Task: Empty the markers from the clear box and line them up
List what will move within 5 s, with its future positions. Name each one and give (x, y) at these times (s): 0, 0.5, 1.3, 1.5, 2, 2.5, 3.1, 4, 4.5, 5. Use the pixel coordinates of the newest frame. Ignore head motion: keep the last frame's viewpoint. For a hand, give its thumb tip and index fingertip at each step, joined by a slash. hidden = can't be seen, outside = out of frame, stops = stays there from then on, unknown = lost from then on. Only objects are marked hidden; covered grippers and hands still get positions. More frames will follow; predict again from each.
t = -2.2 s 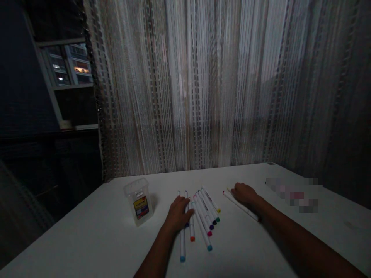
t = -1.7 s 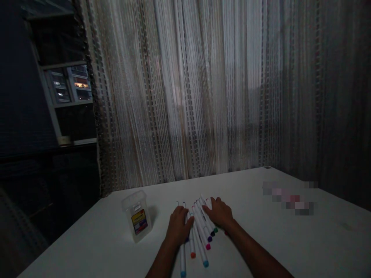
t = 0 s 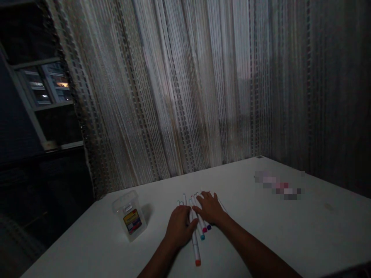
white marker with dark blue cap: (185, 201) (187, 209) (190, 224) (191, 227) (187, 215) (187, 215) (188, 232) (189, 238) stops
white marker with orange cap: (195, 244) (197, 249) (194, 230) (196, 229) (192, 227) (193, 227) (192, 228) (192, 231) stops
white marker with turquoise cap: (199, 226) (198, 225) (200, 221) (197, 219) (194, 217) stops
white marker with pink cap: (202, 222) (203, 221) (202, 215) (200, 215) (198, 215) stops
white marker with purple cap: (206, 223) (207, 222) (205, 214) (204, 214) (201, 214) (202, 214) stops
white marker with black cap: hidden (212, 222) (209, 213) (207, 212) (205, 212) (205, 213) (205, 213) (205, 219) stops
white marker with dark green cap: hidden hidden (218, 221) (213, 217) (211, 217) (211, 217) (212, 218) (212, 224) stops
white marker with yellow cap: hidden hidden hidden (217, 214) (211, 206) (212, 209) (216, 217) (215, 222) stops
white marker with red cap: hidden hidden hidden hidden (221, 219) (222, 220) (223, 222) (222, 226) stops
white marker with yellow cap: hidden hidden hidden hidden (227, 222) (228, 224) (229, 225) (229, 229) stops
left hand: (197, 217)/(192, 206) (196, 215)/(191, 204) (197, 212)/(190, 201) (193, 208)/(190, 200) (188, 215)/(187, 203) (189, 216)/(187, 204) (188, 215)/(186, 203) (192, 214)/(190, 202) stops
right hand: (193, 205)/(197, 196) (195, 203)/(198, 194) (201, 198)/(204, 189) (208, 192)/(208, 189) (215, 195)/(213, 193) (209, 198)/(207, 193) (206, 196)/(204, 196) (200, 203)/(200, 193) (203, 205)/(200, 196) (199, 208)/(199, 196)

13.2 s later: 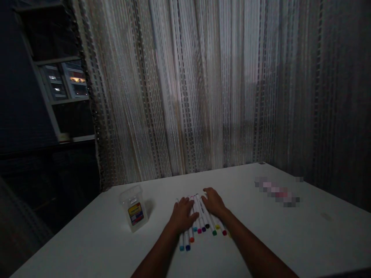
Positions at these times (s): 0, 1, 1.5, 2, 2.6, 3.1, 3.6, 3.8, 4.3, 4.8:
white marker with light blue cap: (181, 237) (181, 237) (181, 237) (181, 237) (181, 237) (181, 237) (181, 237) (181, 237) (181, 237) (180, 229)
white marker with dark blue cap: (187, 236) (187, 236) (187, 236) (187, 236) (187, 236) (187, 236) (187, 236) (187, 236) (187, 236) (185, 225)
left hand: (195, 213)/(192, 201) (177, 203)/(179, 201) (185, 201)/(187, 199) (185, 206)/(188, 204) (185, 194)/(187, 191) (183, 203)/(185, 199) (185, 209)/(187, 202) (185, 208)/(187, 202) (182, 208)/(183, 200) (182, 207)/(182, 201)
right hand: (204, 197)/(203, 190) (206, 195)/(206, 193) (205, 197)/(205, 196) (205, 198)/(205, 196) (197, 191)/(197, 186) (204, 195)/(204, 190) (205, 193)/(204, 190) (205, 195)/(204, 192) stops

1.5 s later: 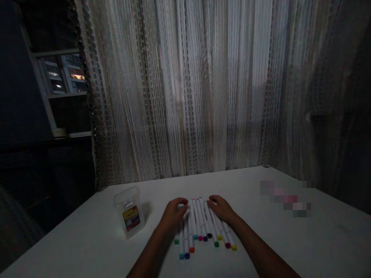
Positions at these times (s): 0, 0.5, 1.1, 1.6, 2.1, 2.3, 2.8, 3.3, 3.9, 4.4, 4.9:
white marker with yellow cap: (215, 222) (215, 222) (215, 222) (215, 222) (215, 222) (215, 222) (215, 222) (215, 222) (215, 222) (218, 224) (220, 230)
white marker with red cap: (221, 229) (221, 229) (221, 229) (221, 229) (221, 229) (221, 229) (221, 229) (221, 229) (221, 229) (225, 231) (227, 236)
white marker with yellow cap: (228, 232) (228, 232) (228, 232) (228, 232) (228, 232) (228, 232) (228, 232) (228, 232) (228, 232) (232, 237) (234, 241)
left hand: (186, 204)/(189, 202) (186, 209)/(189, 207) (187, 197)/(189, 193) (184, 206)/(187, 202) (186, 212)/(188, 205) (186, 211)/(188, 205) (182, 211)/(184, 202) (183, 210)/(183, 204) (182, 210)/(182, 205) (181, 211)/(181, 203) (180, 213)/(181, 203)
right hand: (208, 200)/(208, 199) (208, 201)/(207, 199) (199, 193)/(199, 187) (207, 197)/(206, 192) (207, 196)/(206, 192) (208, 198)/(206, 194) (209, 199)/(206, 196) stops

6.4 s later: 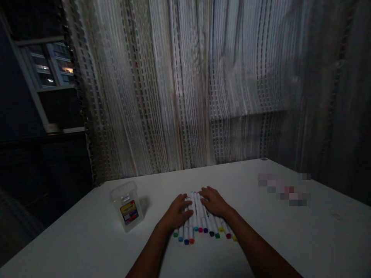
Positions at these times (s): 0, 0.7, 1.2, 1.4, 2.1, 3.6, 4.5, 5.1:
white marker with turquoise cap: (194, 212) (195, 221) (195, 221) (195, 221) (195, 221) (195, 221) (192, 224) (191, 223)
white marker with pink cap: (198, 212) (200, 222) (200, 222) (200, 223) (200, 223) (200, 227) (197, 227) (195, 227)
white marker with purple cap: (202, 214) (204, 220) (203, 219) (204, 222) (205, 226) (204, 221) (201, 221) (199, 221)
white marker with dark green cap: (213, 223) (214, 226) (214, 224) (214, 224) (215, 228) (212, 217) (209, 217) (208, 217)
white marker with yellow cap: (218, 222) (218, 222) (218, 222) (218, 222) (220, 225) (217, 216) (213, 214) (212, 214)
white marker with red cap: (224, 227) (224, 227) (224, 227) (224, 227) (224, 227) (224, 222) (220, 220) (217, 218)
white marker with yellow cap: (232, 233) (232, 233) (232, 233) hidden hidden (232, 229) (226, 224) (223, 221)
left hand: (190, 211)/(190, 201) (192, 215)/(193, 205) (189, 213)/(189, 201) (190, 214)/(190, 201) (191, 214)/(193, 203) (183, 204)/(185, 197) (182, 201)/(177, 196) (185, 205)/(181, 196)
right hand: (203, 199)/(199, 194) (198, 201)/(195, 201) (200, 200)/(197, 200) (200, 200)/(196, 200) (198, 202)/(194, 201) (211, 191)/(210, 189) (211, 195)/(215, 192) (211, 197)/(211, 192)

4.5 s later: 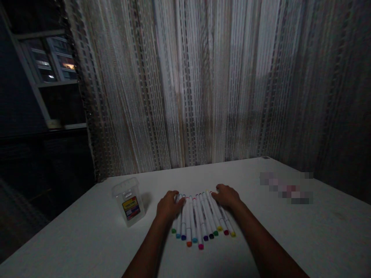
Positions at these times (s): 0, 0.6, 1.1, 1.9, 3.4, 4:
white marker with turquoise cap: (193, 220) (192, 219) (191, 219) (191, 219) (199, 231) (197, 217)
white marker with pink cap: (198, 223) (196, 223) (196, 223) (196, 223) (205, 237) (203, 223)
white marker with purple cap: (202, 218) (200, 217) (200, 217) (200, 217) (209, 233) (206, 215)
white marker with yellow cap: (214, 211) (213, 211) (212, 210) (218, 217) (215, 203) (219, 215)
white marker with red cap: (221, 217) (218, 214) (220, 211) (224, 218) (220, 204) (224, 217)
white marker with yellow cap: (227, 221) (224, 218) (228, 217) (232, 225) (224, 206) (231, 221)
right hand: (212, 192)/(216, 189) (212, 194)/(212, 189) (216, 190)/(216, 187) (209, 196)/(209, 192) (188, 211)/(181, 207) (212, 190)/(214, 188)

